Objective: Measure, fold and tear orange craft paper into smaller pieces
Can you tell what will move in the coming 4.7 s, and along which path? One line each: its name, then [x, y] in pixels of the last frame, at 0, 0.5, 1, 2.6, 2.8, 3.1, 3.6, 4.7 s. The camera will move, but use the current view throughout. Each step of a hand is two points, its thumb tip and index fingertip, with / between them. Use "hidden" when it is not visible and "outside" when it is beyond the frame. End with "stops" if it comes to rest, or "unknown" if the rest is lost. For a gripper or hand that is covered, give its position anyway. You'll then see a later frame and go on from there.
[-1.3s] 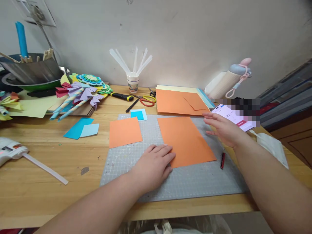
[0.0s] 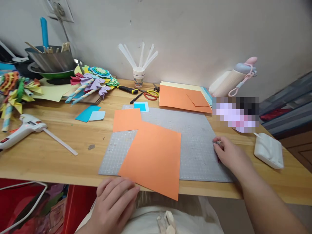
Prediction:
orange paper square: [127, 120] [127, 120] [127, 120] [167, 113] stops
large orange paper sheet: [155, 157] [154, 155] [143, 166] [138, 156] [136, 162] [141, 162] [147, 150] [145, 150]
red pencil: [220, 149] [229, 148] [188, 176] [174, 105] [183, 130] [184, 137] [186, 149] [184, 148]
left hand: [131, 192]/[138, 192] [169, 194]/[173, 187] [117, 194]/[124, 196] [100, 172]/[115, 163] [95, 175]/[108, 161] [97, 173]/[110, 161] [99, 188]/[106, 175] [99, 184]/[107, 174]
right hand: [213, 145]/[214, 145] [212, 147]/[208, 145] [174, 167]/[164, 157] [165, 109]/[170, 106] [169, 133]/[180, 138] [170, 147]/[179, 150] [169, 147]/[181, 150] [167, 147]/[179, 149]

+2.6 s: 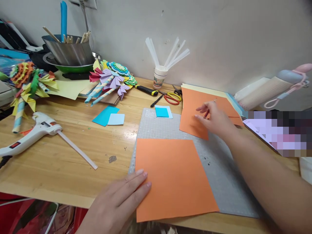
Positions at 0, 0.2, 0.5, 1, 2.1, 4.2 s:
large orange paper sheet: [171, 176] [172, 185] [175, 183] [174, 167] [170, 167] [167, 166]
red pencil: [208, 114] [223, 146] [226, 156] [230, 172] [225, 170] hidden
left hand: [131, 198]/[147, 186] [125, 203]/[142, 187] [128, 200]/[145, 186] [124, 214]/[134, 199] [126, 211]/[134, 196] [138, 199]/[140, 195]
right hand: [196, 117]/[202, 114] [207, 149]/[218, 155] [210, 169]/[219, 172] [206, 167]/[221, 172] [201, 165]/[215, 169] unknown

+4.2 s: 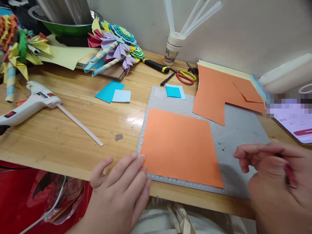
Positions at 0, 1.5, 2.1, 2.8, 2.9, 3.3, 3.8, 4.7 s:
red pencil: hidden [220, 192] [224, 190] [157, 99] [157, 104] [155, 110] [152, 112] [179, 101]
left hand: [147, 178]/[149, 173] [169, 181]/[185, 181] [159, 176]/[173, 167] [149, 165]/[155, 159] [150, 162]/[155, 156] [153, 161]/[159, 144] [154, 161]/[159, 144] [155, 186]/[163, 178]

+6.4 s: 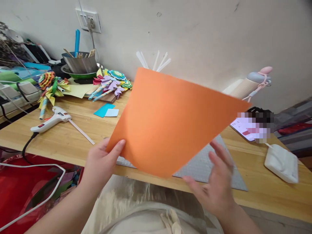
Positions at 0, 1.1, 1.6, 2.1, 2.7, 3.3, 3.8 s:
large orange paper sheet: [168, 120] [165, 150] [164, 145] [163, 137] stops
left hand: [124, 140]/[125, 141] [136, 159]/[145, 158] [134, 161]/[145, 158] [144, 140]/[136, 145] [144, 137]/[141, 137] [143, 137]/[141, 136] [141, 136]/[141, 135]
right hand: [190, 168]/[217, 151] [199, 165]/[182, 154] [196, 166]/[183, 158] [183, 143]/[178, 132] [144, 159]/[140, 144] [143, 159]/[137, 148] [143, 158]/[137, 148]

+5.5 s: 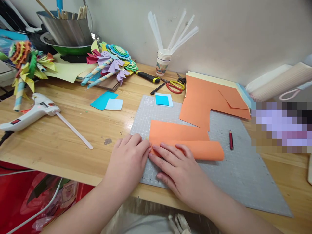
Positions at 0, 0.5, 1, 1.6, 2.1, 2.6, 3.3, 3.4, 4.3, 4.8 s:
large orange paper sheet: [182, 141] [185, 140] [183, 141] [184, 141] [188, 142] [184, 141] [182, 138] [181, 138] [187, 145] [192, 164]
left hand: [147, 148]/[146, 153] [149, 147]/[153, 140] [150, 146]/[152, 139] [151, 146]/[151, 138] [197, 164]/[197, 156] [158, 168]/[160, 153] [178, 155]/[174, 131] [179, 155]/[172, 133] [186, 162]/[186, 149] [155, 173]/[180, 171]
right hand: [158, 171]/[148, 154] [154, 171]/[151, 156] [187, 175]/[178, 160] [233, 183]/[215, 168] [221, 172]/[206, 157] [232, 178]/[216, 165] [200, 162]/[197, 134] [197, 161]/[194, 133] [210, 174]/[193, 152] [232, 183]/[205, 174]

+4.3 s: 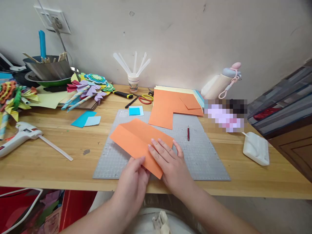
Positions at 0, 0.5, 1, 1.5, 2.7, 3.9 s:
large orange paper sheet: [144, 143] [153, 158] [153, 150] [153, 145] [153, 145] [155, 147]
left hand: [142, 155]/[144, 147] [124, 170]/[142, 164] [128, 164]/[132, 163] [143, 163]/[153, 160] [170, 174]/[170, 162] [130, 156]/[134, 162]
right hand: [164, 161]/[148, 147] [185, 167]/[164, 163] [183, 163]/[177, 162] [177, 154]/[184, 161] [189, 171]/[183, 163] [182, 154]/[181, 138]

